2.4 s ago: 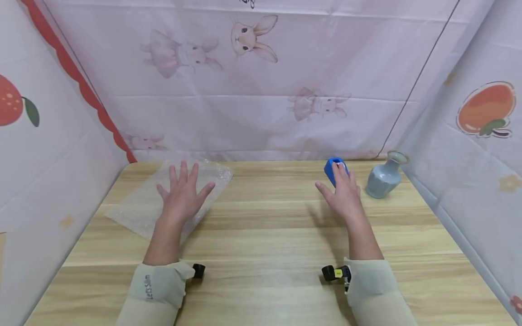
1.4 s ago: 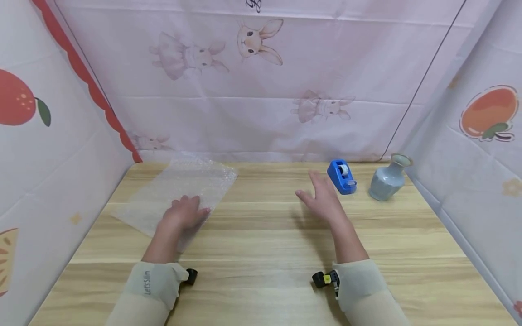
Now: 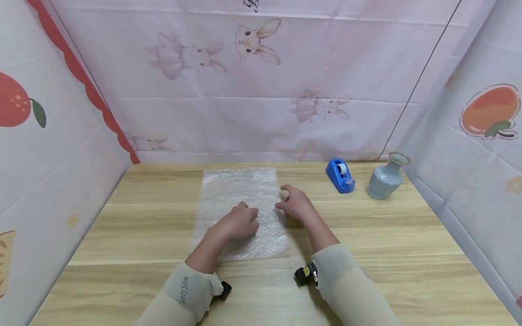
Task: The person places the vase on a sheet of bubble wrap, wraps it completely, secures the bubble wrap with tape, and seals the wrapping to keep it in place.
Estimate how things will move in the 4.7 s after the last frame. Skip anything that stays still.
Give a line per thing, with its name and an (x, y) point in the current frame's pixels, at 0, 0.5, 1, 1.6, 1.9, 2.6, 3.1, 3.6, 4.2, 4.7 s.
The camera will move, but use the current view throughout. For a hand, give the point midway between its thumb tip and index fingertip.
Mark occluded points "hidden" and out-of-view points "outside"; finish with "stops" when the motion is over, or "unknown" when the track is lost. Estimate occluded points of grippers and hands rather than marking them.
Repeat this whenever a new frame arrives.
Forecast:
clear bubble wrap sheet: (240, 210) (250, 212) (260, 209) (264, 207) (268, 205) (266, 201) stops
left hand: (253, 221) (263, 222) (234, 198) (217, 206) (219, 205) (220, 202) (222, 198) (225, 198) (239, 203) (249, 214)
right hand: (274, 196) (282, 197) (291, 196) (296, 195) (300, 195) (299, 194) (299, 192) (381, 177) (386, 162) (380, 170)

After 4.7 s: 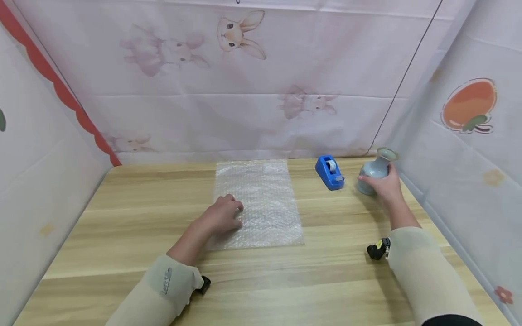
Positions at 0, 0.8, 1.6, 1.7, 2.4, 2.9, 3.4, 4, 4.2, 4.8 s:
pale blue ceramic vase: (376, 173) (356, 161) (293, 167) (289, 167) (266, 178) (260, 182) (252, 179) (259, 183) (262, 188) (255, 210)
left hand: (238, 217) (247, 201) (253, 181) (252, 177) (250, 161) (252, 161) (234, 155) (227, 159) (232, 167) (226, 212)
right hand: (368, 166) (349, 155) (286, 162) (282, 163) (258, 177) (251, 183) (255, 182) (266, 188) (269, 190) (266, 212)

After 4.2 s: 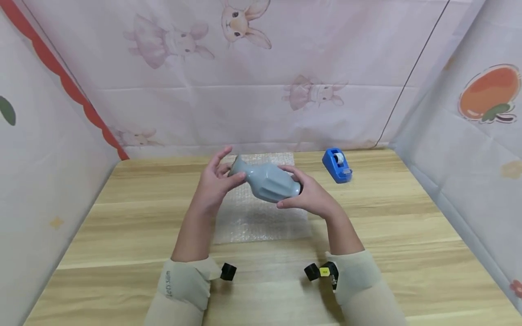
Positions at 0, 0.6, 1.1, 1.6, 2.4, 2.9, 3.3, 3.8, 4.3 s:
pale blue ceramic vase: (267, 181) (260, 204) (259, 209) (259, 211) (258, 209) (259, 210) (259, 209) stops
left hand: (236, 161) (230, 205) (228, 212) (229, 214) (229, 214) (238, 207) (262, 211) (259, 206) (260, 203)
right hand: (273, 184) (271, 206) (270, 211) (271, 212) (269, 210) (270, 210) (272, 209) (274, 233) (269, 239)

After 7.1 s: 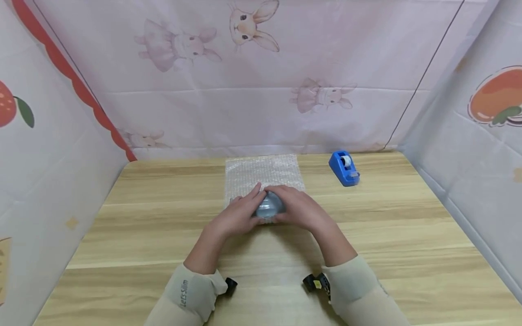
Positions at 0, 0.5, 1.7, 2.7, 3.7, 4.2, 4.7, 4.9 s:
left hand: (264, 204) (262, 204) (266, 201) (266, 193) (262, 195) (264, 205) (258, 206) (258, 207)
right hand: (266, 205) (266, 204) (264, 197) (265, 188) (260, 204) (258, 199) (259, 203) (259, 204)

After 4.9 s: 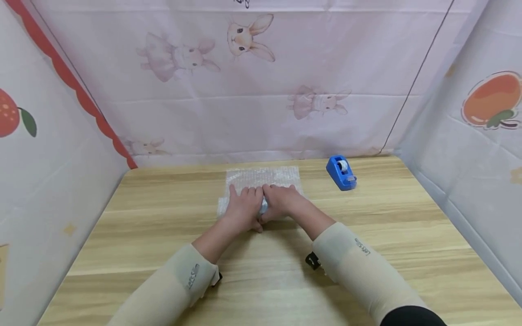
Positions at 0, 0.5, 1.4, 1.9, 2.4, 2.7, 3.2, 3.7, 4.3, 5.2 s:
clear bubble wrap sheet: (263, 197) (263, 202) (261, 201) (262, 200) (261, 203) (261, 206) (263, 208) stops
left hand: (257, 211) (258, 217) (260, 208) (261, 208) (260, 214) (262, 220) (263, 212) stops

